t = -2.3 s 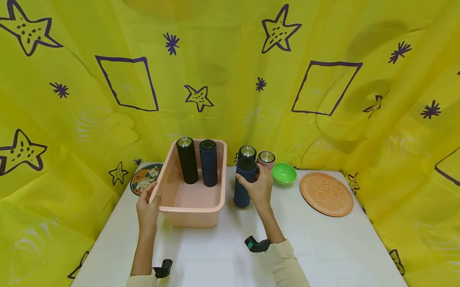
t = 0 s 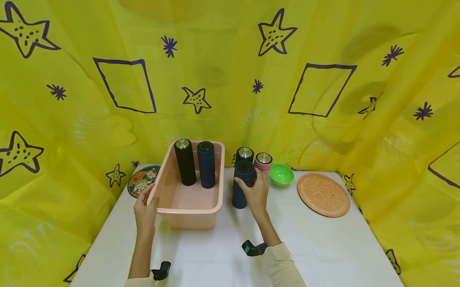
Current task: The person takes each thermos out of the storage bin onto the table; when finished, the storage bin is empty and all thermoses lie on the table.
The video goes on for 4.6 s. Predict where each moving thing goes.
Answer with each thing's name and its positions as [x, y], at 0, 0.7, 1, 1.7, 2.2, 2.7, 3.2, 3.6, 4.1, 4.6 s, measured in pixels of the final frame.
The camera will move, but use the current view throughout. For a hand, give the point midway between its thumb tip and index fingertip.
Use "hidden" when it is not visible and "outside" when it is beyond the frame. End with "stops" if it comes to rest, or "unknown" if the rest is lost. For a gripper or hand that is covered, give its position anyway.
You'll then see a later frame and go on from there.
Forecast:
right hand: [247, 174] [248, 174] [249, 172] [249, 161] [233, 148] [216, 142] [209, 143] [209, 145] stops

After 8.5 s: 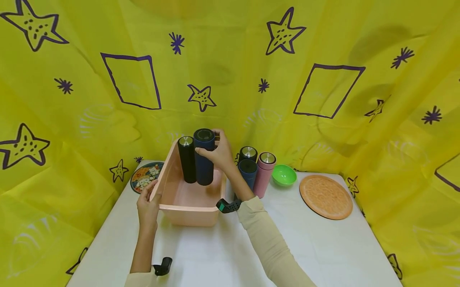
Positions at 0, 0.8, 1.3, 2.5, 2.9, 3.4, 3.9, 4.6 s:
navy blue thermos with handle: [205, 157] [210, 156] [225, 163] [261, 190] [267, 190] [262, 188] stops
right hand: [207, 140] [214, 137] [231, 144] [269, 174] [274, 175] [270, 175] stops

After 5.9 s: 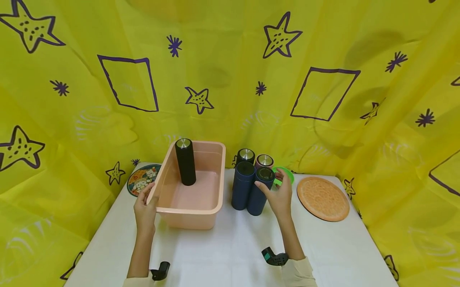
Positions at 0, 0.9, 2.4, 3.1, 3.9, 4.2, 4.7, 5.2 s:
right hand: [271, 175] [264, 152] [204, 152] [194, 146] [191, 147] [189, 148] [187, 149] [187, 151]

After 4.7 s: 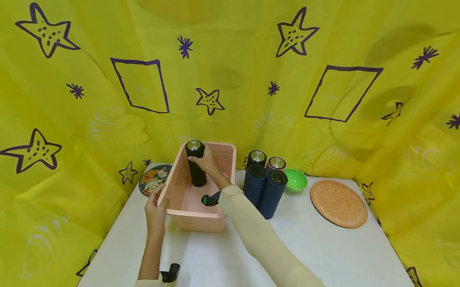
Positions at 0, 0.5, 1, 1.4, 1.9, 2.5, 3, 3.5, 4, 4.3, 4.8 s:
black thermos with silver lid: [196, 163] [197, 164] [196, 165] [195, 165] [194, 160] [198, 153] [204, 152] [223, 152] [242, 162] [250, 170] [257, 188]
right hand: [197, 150] [197, 152] [196, 153] [194, 152] [195, 146] [198, 137] [206, 133] [226, 131] [248, 143] [256, 153] [264, 173]

